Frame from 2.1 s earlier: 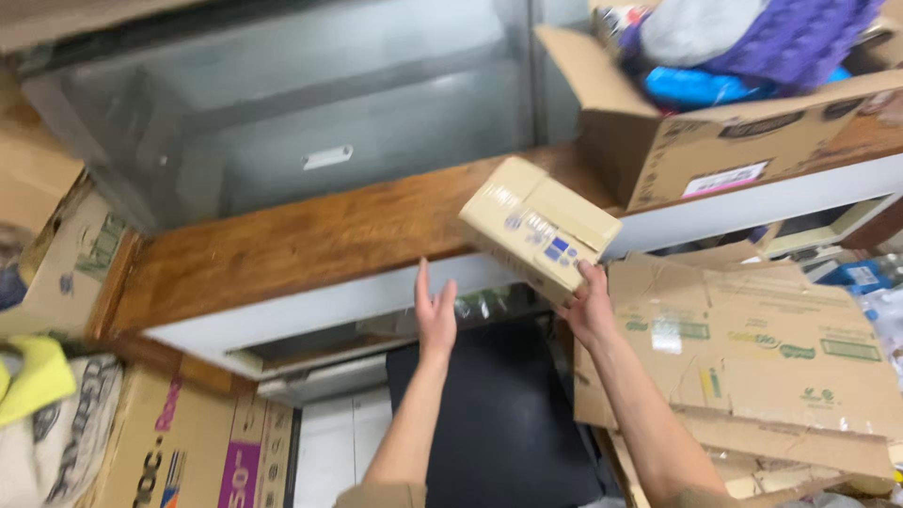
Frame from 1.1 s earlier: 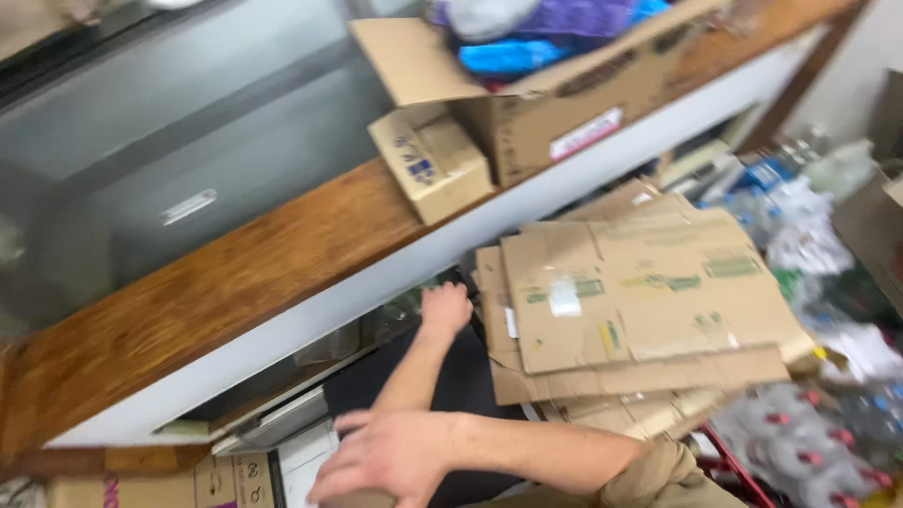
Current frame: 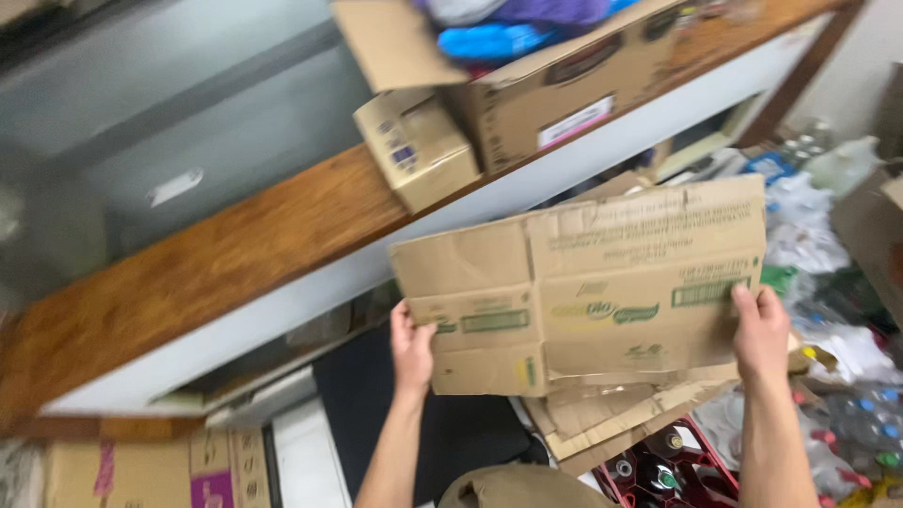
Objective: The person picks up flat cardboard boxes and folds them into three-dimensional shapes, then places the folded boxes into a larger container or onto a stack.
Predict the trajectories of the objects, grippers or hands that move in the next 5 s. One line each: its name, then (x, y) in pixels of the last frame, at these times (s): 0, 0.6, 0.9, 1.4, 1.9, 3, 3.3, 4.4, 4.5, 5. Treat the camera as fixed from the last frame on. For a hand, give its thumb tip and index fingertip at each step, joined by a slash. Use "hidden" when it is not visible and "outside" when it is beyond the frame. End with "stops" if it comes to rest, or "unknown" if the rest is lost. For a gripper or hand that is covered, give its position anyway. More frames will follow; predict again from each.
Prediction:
cardboard box with green Dia logo: (578, 294) (404, 394) (368, 392) (392, 401) (389, 414) (376, 411) (370, 414) (369, 410) (377, 417) (385, 403)
left hand: (433, 326)/(416, 299) (309, 458)/(287, 437) (288, 433)/(289, 410) (291, 481)/(273, 442) (410, 463)/(409, 423) (399, 453)/(379, 412) (322, 500)/(313, 451) (349, 455)/(343, 431) (349, 458)/(347, 423) (352, 460)/(323, 442)
right hand: (740, 286)/(740, 308) (499, 382)/(500, 358) (464, 419)/(477, 393) (464, 395)/(470, 374) (463, 399)/(458, 370) (421, 385)/(405, 369) (403, 437)/(375, 416) (375, 486)/(364, 466) (373, 483)/(355, 456) (422, 388)/(444, 352)

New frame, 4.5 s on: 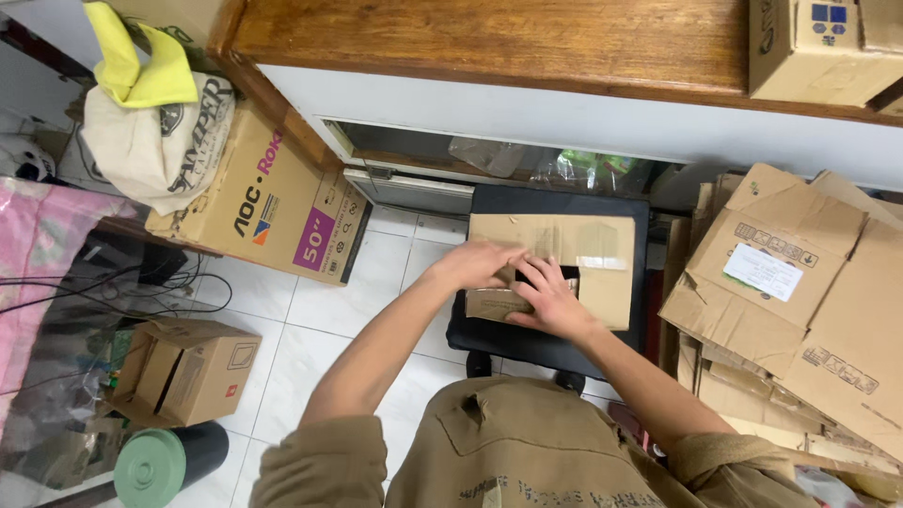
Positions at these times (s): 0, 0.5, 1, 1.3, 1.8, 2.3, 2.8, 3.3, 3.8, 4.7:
cardboard box with green Dia logo: (550, 271) (553, 263) (570, 266) (553, 276) (557, 276) (549, 281) (545, 279) (548, 283) (559, 281) (547, 283)
left hand: (508, 286)/(523, 257) (503, 288)/(474, 255) (461, 253)/(474, 241) (473, 261)/(473, 252) (527, 310)/(558, 246) (525, 302)/(550, 239) (476, 277)/(472, 236) (482, 322)/(490, 275) (514, 298)/(502, 282) (516, 299)/(478, 253)
right hand: (507, 318)/(510, 287) (599, 275)/(631, 259) (684, 290)/(654, 277) (632, 278)/(622, 271) (632, 299)/(640, 278) (593, 306)/(593, 282) (571, 301)/(565, 280) (513, 326)/(511, 284) (521, 331)/(519, 307) (583, 296)/(617, 268)

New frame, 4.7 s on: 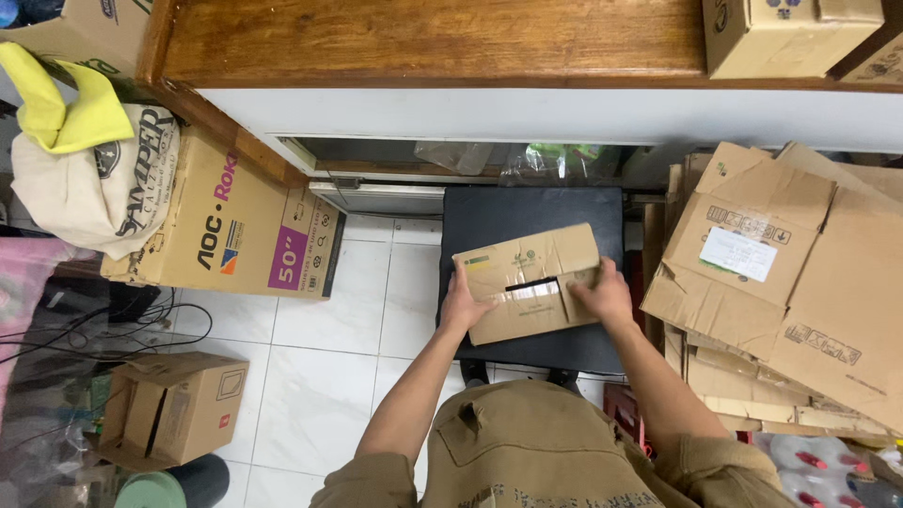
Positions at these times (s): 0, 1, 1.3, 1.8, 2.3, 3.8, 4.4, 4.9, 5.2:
cardboard box with green Dia logo: (529, 282) (569, 129) (607, 14) outside outside stops
long cardboard box with white label and green logo: (787, 279) (787, 279) (787, 279) (787, 279) (729, 295) (522, 290) (550, 269) (544, 247) (542, 248)
left hand: (500, 302)/(457, 258) (483, 165)/(452, 92) (524, 43)/outside (546, 32)/outside (658, 247)/(623, 214) (406, 293)/(438, 268) (422, 258)/(420, 225) (463, 190)/(454, 199) (482, 194)/(475, 200)
right hand: (567, 289)/(598, 256) (608, 229)/(674, 166) (663, 84)/(718, 44) (664, 63)/(718, 15) outside (637, 270)/(660, 245) (661, 290)/(668, 270) (672, 287)/(676, 268) (677, 288)/(679, 267)

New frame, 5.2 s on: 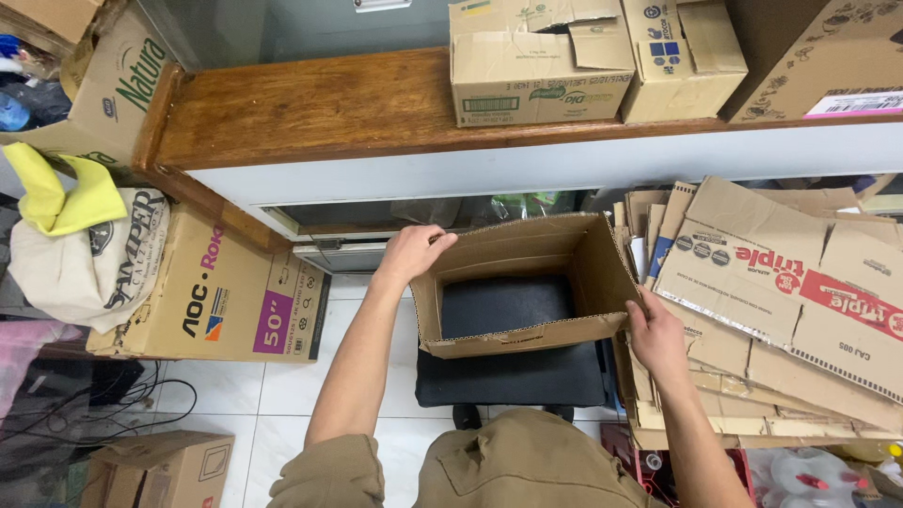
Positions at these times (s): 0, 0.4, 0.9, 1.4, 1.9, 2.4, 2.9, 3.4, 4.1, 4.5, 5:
long cardboard box with white label and green logo: (519, 285) (520, 285) (522, 290) (523, 278) (518, 289) (517, 287) (511, 286) (505, 291) (508, 294) (499, 292) (510, 288)
left hand: (450, 234)/(446, 241) (451, 216)/(438, 244) (451, 226)/(435, 250) (511, 310)/(502, 287) (494, 306)/(474, 283) (496, 308)/(472, 249) (500, 303)/(482, 241) (464, 297)/(449, 270) (427, 339)/(437, 320) (434, 319)/(435, 303) (443, 311)/(437, 295)
right hand: (636, 303)/(636, 284) (632, 303)/(633, 285) (636, 303)/(636, 284) (633, 304)/(637, 287) (622, 305)/(623, 285) (627, 309)/(621, 268) (573, 304)/(570, 291) (567, 291)/(552, 268) (466, 347)/(459, 289) (468, 342)/(463, 300) (522, 333)/(515, 288)

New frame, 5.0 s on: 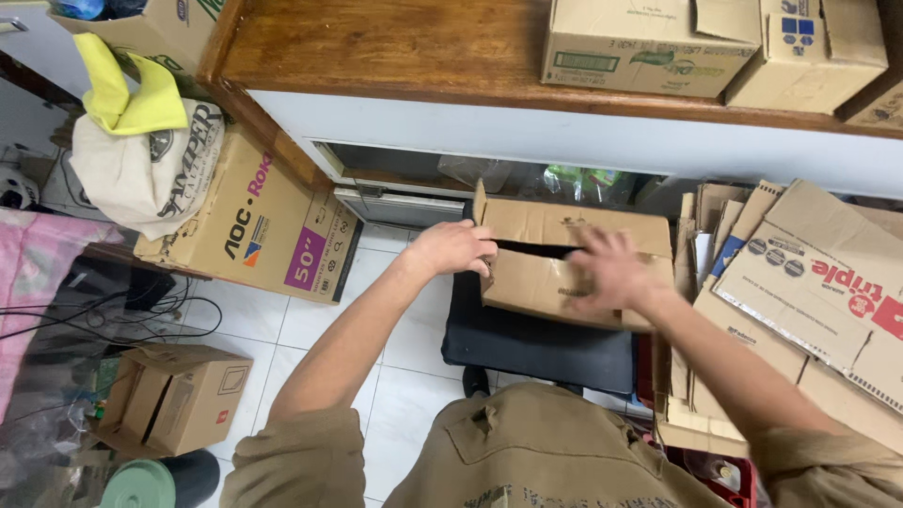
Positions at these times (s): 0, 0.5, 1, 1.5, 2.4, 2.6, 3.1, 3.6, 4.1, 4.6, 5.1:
long cardboard box with white label and green logo: (573, 264) (569, 270) (568, 269) (578, 280) (580, 275) (579, 275) (565, 289) (571, 301) (577, 258) (571, 287) (568, 294)
left hand: (490, 276)/(485, 259) (477, 282)/(508, 243) (481, 322)/(502, 292) (487, 320)/(497, 274) (485, 298)/(493, 302) (489, 302)/(497, 305) (513, 323)/(503, 295) (513, 306)/(478, 279) (479, 266)/(466, 262) (469, 281)/(465, 271) (511, 341)/(479, 273)
right hand: (568, 313)/(567, 266) (576, 334)/(586, 283) (573, 332)/(584, 288) (577, 345)/(591, 299) (575, 354)/(585, 302) (576, 357)/(585, 302) (571, 345)/(578, 291) (628, 285)/(670, 266) (689, 290)/(664, 288) (681, 307)/(660, 285) (618, 350)/(674, 283)

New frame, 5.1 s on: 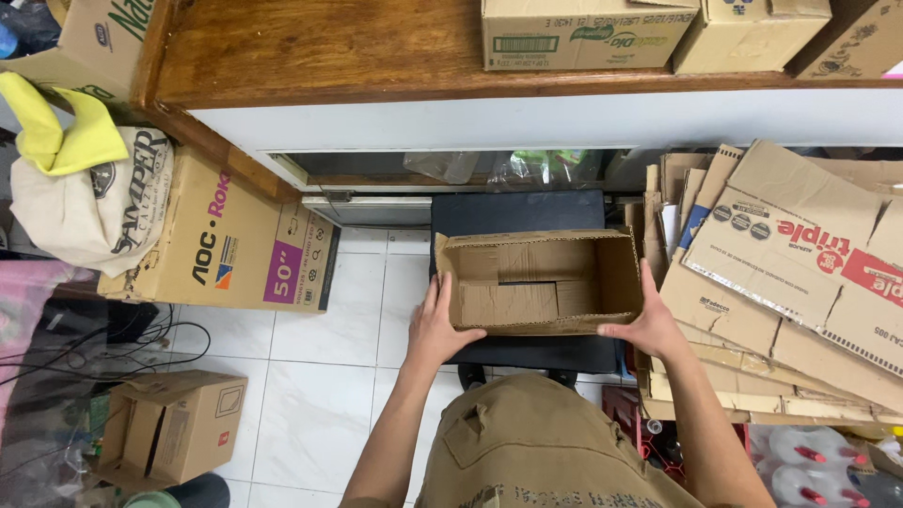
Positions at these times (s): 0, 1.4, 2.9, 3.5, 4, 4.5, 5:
long cardboard box with white label and green logo: (538, 282) (540, 265) (520, 266) (522, 268) stops
left hand: (486, 336)/(447, 271) (483, 283)/(513, 228) (448, 330)/(448, 252) (466, 282)/(457, 268) (494, 311)/(489, 258) (483, 284)/(443, 257) (479, 279)/(439, 258)
right hand: (593, 332)/(643, 258) (584, 284)/(583, 225) (498, 316)/(492, 280) (500, 334)/(502, 317) (493, 314)/(512, 256) (574, 264)/(607, 245) (576, 265)/(608, 247)

